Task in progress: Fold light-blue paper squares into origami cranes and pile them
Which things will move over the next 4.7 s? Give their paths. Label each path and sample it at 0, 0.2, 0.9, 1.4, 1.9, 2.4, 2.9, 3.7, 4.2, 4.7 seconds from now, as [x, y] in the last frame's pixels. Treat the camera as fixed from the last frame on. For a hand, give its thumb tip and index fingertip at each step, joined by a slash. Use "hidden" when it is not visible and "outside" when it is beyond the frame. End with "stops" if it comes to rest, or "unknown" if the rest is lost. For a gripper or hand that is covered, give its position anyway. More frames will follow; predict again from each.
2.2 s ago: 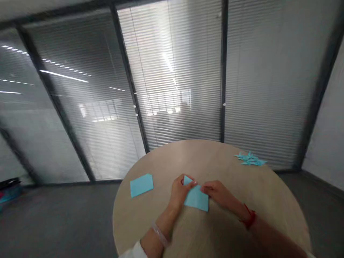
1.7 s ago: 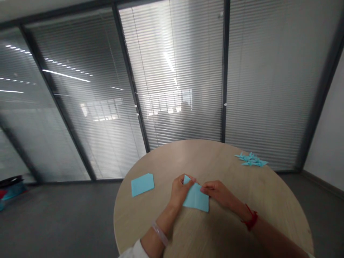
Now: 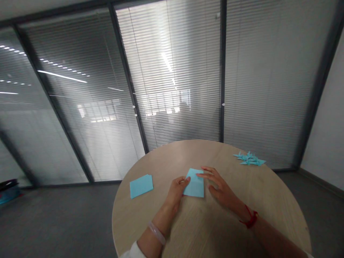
left hand: [192, 177]/[193, 184] [190, 176]/[192, 181] [199, 183]/[200, 187] [202, 186]/[203, 190] [201, 185]/[201, 191] [204, 191]/[200, 187] [203, 190]/[201, 188] [204, 191]/[201, 190] [202, 185]/[202, 187] [202, 184]/[204, 187]
right hand: [206, 184]/[198, 176] [201, 191]/[196, 187] [201, 185]/[204, 187] [201, 186]/[204, 183] [201, 187]/[203, 178] [204, 182]/[205, 177] [204, 182]/[204, 177] [202, 183]/[205, 180] [202, 183]/[206, 185] [203, 183]/[207, 186]

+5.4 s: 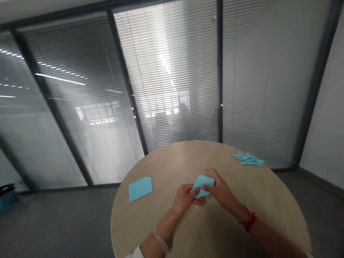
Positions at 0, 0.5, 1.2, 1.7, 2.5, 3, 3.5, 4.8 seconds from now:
left hand: [203, 188]/[204, 193] [197, 183]/[194, 182] [190, 177]/[190, 175] [190, 177]/[190, 174] [189, 181]/[189, 183] [190, 182]/[188, 183] [190, 182]/[184, 176] [186, 176]/[185, 176]
right hand: [202, 187]/[204, 171] [203, 182]/[205, 181] [203, 184]/[204, 181] [204, 183]/[205, 180] [204, 183]/[205, 181] [204, 182]/[206, 181] [204, 182]/[206, 181] [203, 183]/[203, 181]

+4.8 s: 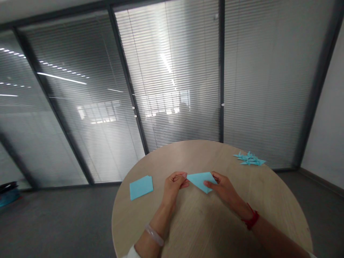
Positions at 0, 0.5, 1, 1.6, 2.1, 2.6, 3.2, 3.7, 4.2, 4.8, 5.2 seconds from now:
light-blue folded paper: [202, 181] [198, 188] [199, 185] [198, 186] [198, 186] [199, 186] [201, 184] [201, 182] [201, 179] [202, 177] [199, 177]
left hand: [187, 175]/[186, 175] [186, 173]/[183, 170] [187, 173]/[189, 174] [189, 174]/[189, 185] [191, 176]/[191, 187] [195, 178]/[195, 189] [198, 181]/[200, 191] [199, 181]/[200, 192] [200, 183]/[202, 192] [199, 182]/[198, 193] [197, 182]/[195, 177]
right hand: [204, 182]/[204, 180] [200, 192]/[202, 189] [200, 190]/[202, 186] [199, 192]/[201, 187] [199, 190]/[202, 186] [200, 189]/[203, 185] [201, 188]/[204, 184] [202, 186]/[205, 184] [203, 184]/[205, 182] [204, 182]/[204, 180] [207, 177]/[205, 183]

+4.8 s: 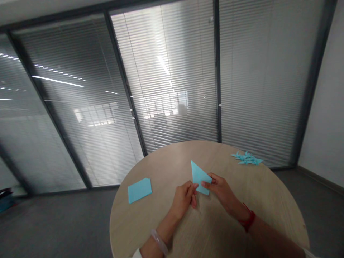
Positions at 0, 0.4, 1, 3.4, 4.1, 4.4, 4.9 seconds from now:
light-blue folded paper: [200, 178] [197, 178] [196, 179] [191, 190] [190, 190] [191, 191] [194, 194]
left hand: [197, 183]/[195, 195] [194, 183]/[193, 179] [197, 186]/[194, 173] unknown
right hand: [202, 183]/[202, 181] [205, 177]/[203, 184] [202, 182]/[200, 188] [202, 187]/[193, 184] [201, 189]/[192, 188] [201, 189]/[192, 188] [195, 187]/[196, 191]

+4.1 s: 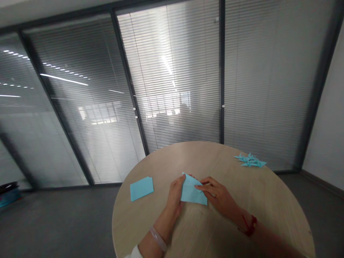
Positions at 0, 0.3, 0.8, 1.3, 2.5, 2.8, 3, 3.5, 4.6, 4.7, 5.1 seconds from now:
light-blue folded paper: [193, 191] [193, 191] [197, 194] [198, 198] [199, 205] [200, 203] [200, 204] [200, 205] [196, 198] [195, 198] [203, 205]
left hand: [186, 175]/[192, 177] [192, 177]/[193, 181] [199, 183]/[198, 185] [197, 180]/[198, 183] [184, 172]/[188, 176] [202, 188]/[199, 187] [201, 188]/[199, 190] [200, 187]/[195, 192] [192, 178]/[188, 189] [194, 180]/[192, 190] [202, 185]/[199, 195]
right hand: [204, 190]/[195, 188] [204, 190]/[194, 189] [198, 188]/[199, 191] [198, 190]/[203, 197] [197, 195]/[208, 202] [198, 193]/[206, 199] [198, 193]/[207, 201] [199, 193]/[211, 199] [201, 191]/[210, 199] [201, 191]/[208, 199] [200, 189]/[206, 197]

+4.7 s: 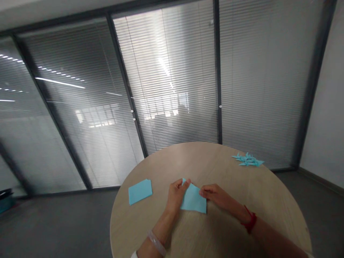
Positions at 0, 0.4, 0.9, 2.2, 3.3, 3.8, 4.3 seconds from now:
light-blue folded paper: [193, 199] [201, 206] [196, 200] [200, 191] [193, 185] [196, 188] [197, 189]
left hand: [192, 181]/[190, 191] [200, 186]/[197, 196] [190, 180]/[193, 187] [189, 179]/[189, 189] [190, 180]/[196, 186] [198, 186]/[203, 190] [201, 190]/[205, 193]
right hand: [199, 192]/[206, 199] [198, 189]/[204, 198] [199, 190]/[204, 198] [205, 180]/[205, 184] [199, 196]/[195, 194] [201, 187]/[203, 190] [202, 187]/[205, 190]

